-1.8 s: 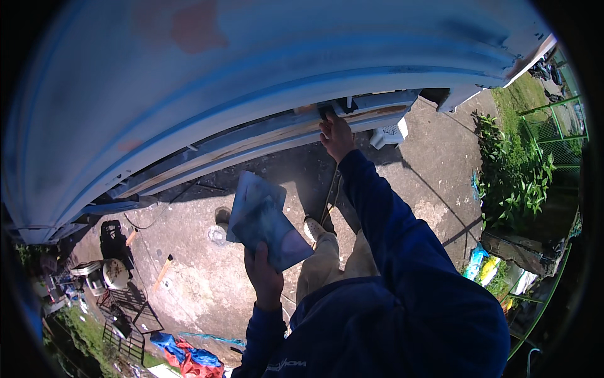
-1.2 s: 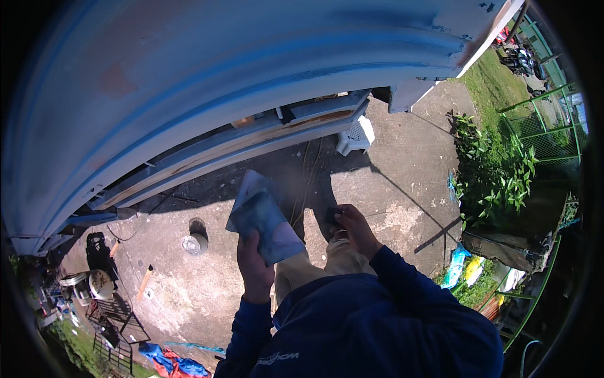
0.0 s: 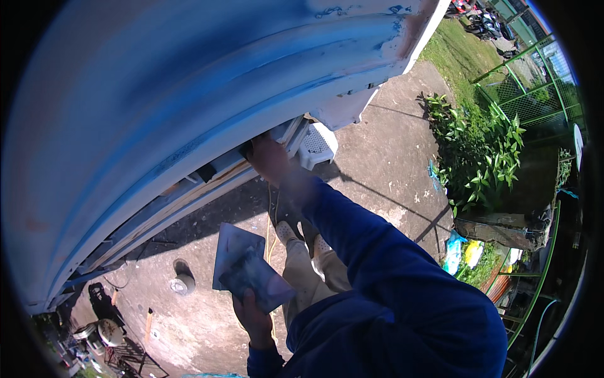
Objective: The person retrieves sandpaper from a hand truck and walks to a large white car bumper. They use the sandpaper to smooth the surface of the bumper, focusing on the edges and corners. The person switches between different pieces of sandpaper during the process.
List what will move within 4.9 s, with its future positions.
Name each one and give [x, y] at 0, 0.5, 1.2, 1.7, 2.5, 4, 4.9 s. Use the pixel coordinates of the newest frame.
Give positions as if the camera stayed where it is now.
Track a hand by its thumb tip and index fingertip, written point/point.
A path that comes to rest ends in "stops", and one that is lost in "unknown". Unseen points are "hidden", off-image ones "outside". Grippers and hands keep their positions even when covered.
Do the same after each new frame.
dark metal mixing plate with pink filler: [257, 283] [302, 252] [295, 178] [313, 190] [295, 187] [299, 186] [304, 188]
wide metal putty spreader: [236, 249] [301, 204] [355, 167] [339, 184] [391, 151] [342, 90] [359, 101]
left hand: [246, 291]/[241, 277] [290, 257]/[289, 236] [291, 184]/[284, 172] [316, 199]/[305, 189] [294, 190]/[291, 185] [297, 189]/[295, 183] [303, 191]/[302, 185]
right hand: [249, 150]/[253, 137] [342, 201]/[304, 202] [351, 176]/[350, 170] [343, 195]/[334, 195] [393, 164]/[392, 141] [360, 107]/[341, 110] [365, 115]/[349, 117]

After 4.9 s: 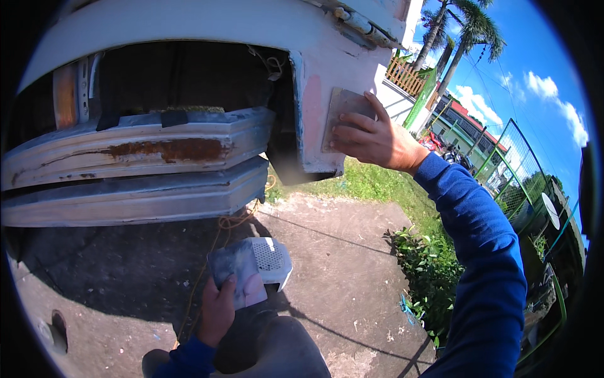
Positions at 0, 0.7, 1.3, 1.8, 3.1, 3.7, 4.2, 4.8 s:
dark metal mixing plate with pink filler: [236, 275] [241, 257] [238, 259] [226, 265] [227, 266] [249, 254] [208, 255] [211, 257]
wide metal putty spreader: [349, 120] [285, 276] [287, 264] [355, 176] [344, 123] [308, 281] [296, 265] [271, 290]
left hand: [232, 277]/[233, 269] [229, 257]/[229, 243] [237, 273]/[222, 249] [222, 278]/[217, 261] [217, 273]/[216, 261] [231, 252]/[233, 237] [197, 261]/[194, 245] [198, 256]/[199, 243]
right hand: [354, 150]/[333, 144] [301, 320]/[280, 282] [294, 307]/[276, 280] [349, 208]/[347, 178] [354, 153]/[334, 152] [314, 308]/[300, 263] [294, 287]/[287, 260] [292, 322]/[268, 302]

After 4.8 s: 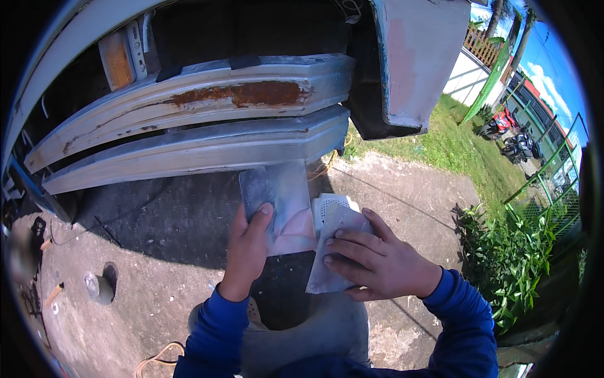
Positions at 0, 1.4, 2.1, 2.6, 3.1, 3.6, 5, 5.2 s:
dark metal mixing plate with pink filler: [277, 208] [290, 220] [292, 223] [284, 220] [296, 226] [303, 234] [264, 218] [273, 223]
wide metal putty spreader: [338, 249] [408, 41] [432, 47] [449, 85] [375, 221] [360, 222] [369, 236] [385, 225]
left hand: [264, 206]/[267, 193] [283, 219]/[285, 209] [283, 222]/[285, 214] [272, 218]/[276, 208] [279, 222]/[281, 212] [292, 233]/[294, 223] [245, 222]/[243, 214] [255, 224]/[257, 214]
right hand: [353, 287]/[333, 262] [431, 82]/[397, 47] [449, 86]/[420, 52] [452, 134]/[442, 90] [372, 240]/[370, 215] [361, 243]/[346, 223] [365, 253]/[361, 233] [389, 238]/[382, 222]

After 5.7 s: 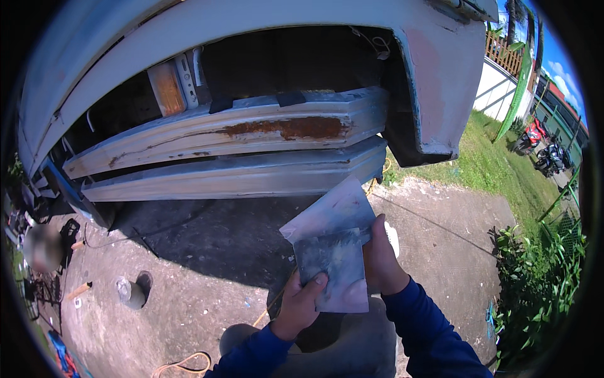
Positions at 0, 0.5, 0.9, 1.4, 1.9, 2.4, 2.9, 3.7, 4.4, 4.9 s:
dark metal mixing plate with pink filler: [331, 271] [282, 258] [289, 250] [309, 240] [296, 239] [287, 242] [283, 245] [286, 241] [287, 241] [291, 243]
wide metal putty spreader: [329, 215] [270, 201] [281, 196] [301, 185] [268, 190] [259, 196] [257, 198] [265, 197] [270, 196] [275, 198]
small black rubber squeegee: [291, 98] [303, 87] [366, 141] [394, 207] [369, 254] [339, 257] [419, 193] [415, 35] [427, 107] [432, 149]
left hand: [320, 279]/[321, 261] [273, 265]/[269, 248] [279, 259]/[275, 241] [295, 250]/[293, 234] [284, 254]/[279, 236] [284, 255]/[275, 237] [273, 255]/[262, 237] [281, 249]/[274, 235] stops
right hand: [367, 214]/[342, 216] [314, 101]/[311, 85] [381, 153]/[372, 137] [399, 218]/[401, 184] [380, 267]/[373, 258] [354, 272]/[342, 264] [418, 200]/[418, 186] [433, 46]/[421, 32] [438, 125]/[428, 105] [446, 167]/[432, 149]

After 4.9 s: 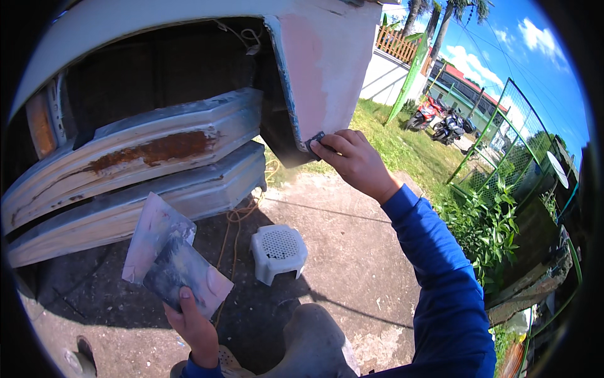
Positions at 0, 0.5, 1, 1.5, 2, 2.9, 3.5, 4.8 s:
small black rubber squeegee: [316, 145] [326, 129] [325, 148] [319, 136] [324, 150] [292, 19] [296, 25] [308, 120]
right hand: [336, 160]/[316, 145] [341, 143]/[333, 125] [336, 158]/[327, 144] [336, 153]/[326, 137] [334, 163]/[323, 149] [308, 31]/[298, 18] [319, 40]/[295, 26] [317, 139]/[308, 120]

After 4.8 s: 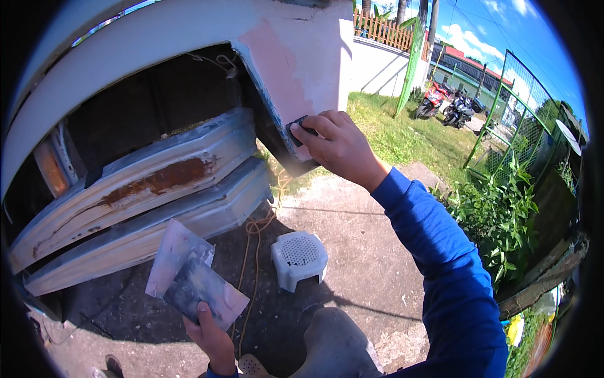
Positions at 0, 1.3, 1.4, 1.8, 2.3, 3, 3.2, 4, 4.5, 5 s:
dark metal mixing plate with pink filler: [205, 296] [209, 295] [208, 295] [210, 296] [211, 295] [211, 295] [211, 296] [220, 296] stops
wide metal putty spreader: [179, 254] [181, 253] [180, 253] [182, 255] [183, 253] [183, 253] [185, 254] stops
small black rubber squeegee: [298, 130] [282, 66] [296, 93] [323, 135] [255, 37] [288, 109] [301, 138] [302, 159] [310, 236] [266, 296]
left hand: [200, 305]/[191, 292] [205, 305]/[198, 293] [204, 305]/[197, 292] [203, 305]/[196, 292] [203, 304]/[199, 292] [205, 304]/[197, 291] [206, 305]/[199, 293] [217, 306]/[208, 294] [214, 308]/[203, 291] [221, 308]/[214, 293]
right hand: [311, 148]/[298, 130] [304, 75]/[285, 63] [316, 106]/[297, 94] [342, 144]/[325, 132] [276, 43]/[258, 33] [302, 124]/[289, 111] [316, 153]/[302, 142] [317, 176]/[306, 164] [326, 244]/[315, 233] [289, 307]/[269, 300]

